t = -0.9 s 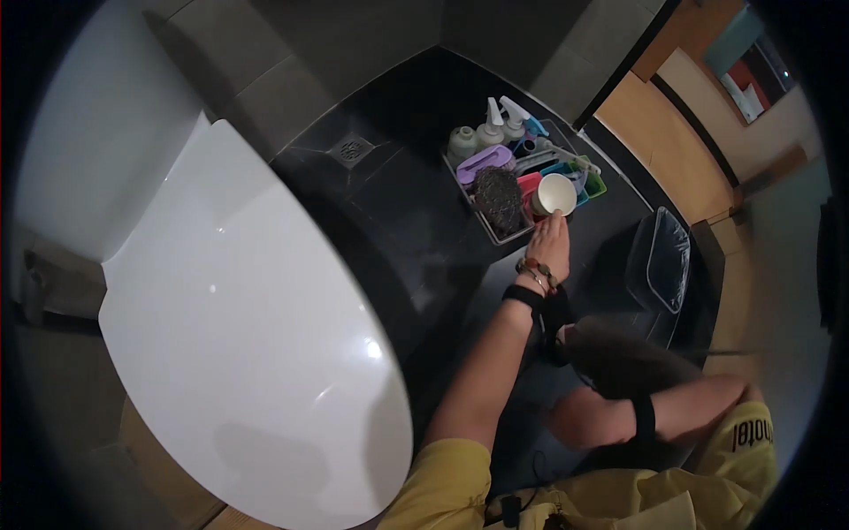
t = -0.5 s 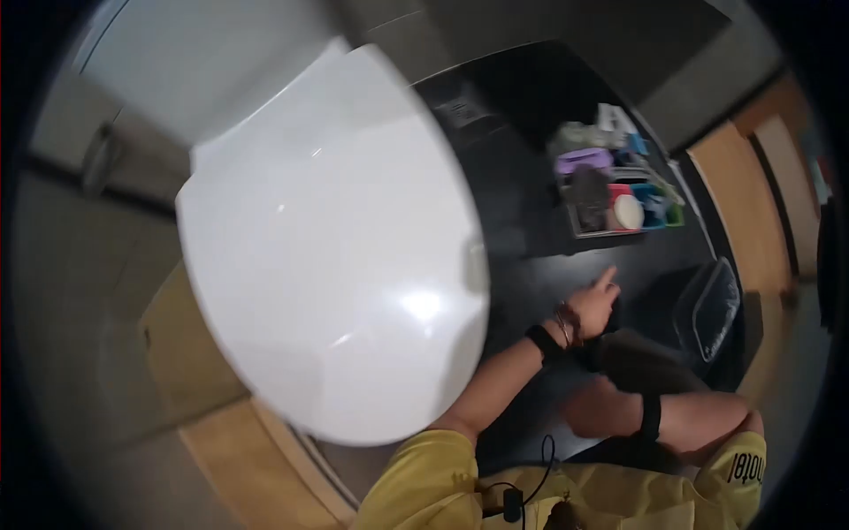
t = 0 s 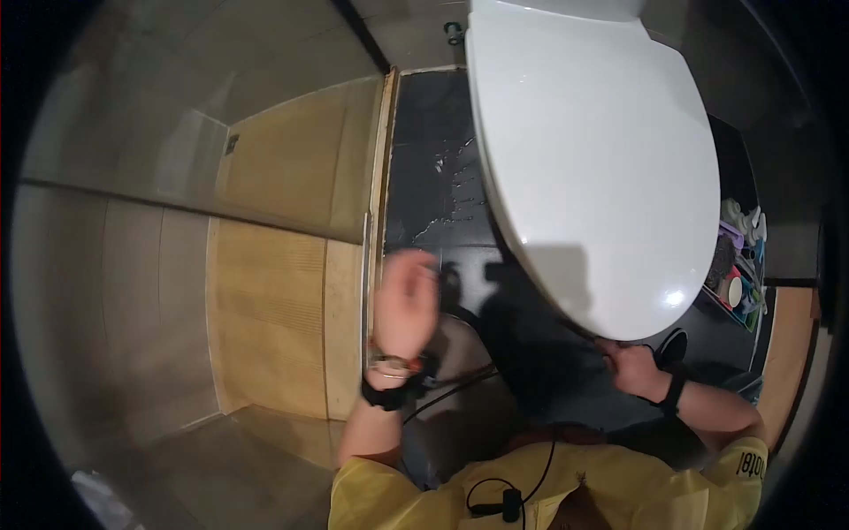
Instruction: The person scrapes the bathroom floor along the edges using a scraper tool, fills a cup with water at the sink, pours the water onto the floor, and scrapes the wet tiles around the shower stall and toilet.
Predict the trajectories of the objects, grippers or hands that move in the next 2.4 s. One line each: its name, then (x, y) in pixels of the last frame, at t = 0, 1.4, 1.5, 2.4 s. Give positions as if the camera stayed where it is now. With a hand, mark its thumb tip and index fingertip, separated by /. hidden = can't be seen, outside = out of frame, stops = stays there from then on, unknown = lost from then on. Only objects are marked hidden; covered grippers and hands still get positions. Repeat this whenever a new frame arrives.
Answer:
small brown floor scraper: (601, 348) (441, 176) (443, 176) (406, 106)
left hand: (427, 275)/(430, 262) (134, 154)/(132, 154) (133, 151)/(129, 149) (121, 155)/(112, 154)
right hand: (609, 364)/(604, 347) (450, 176)/(449, 169) (459, 193)/(456, 183) (409, 122)/(412, 113)

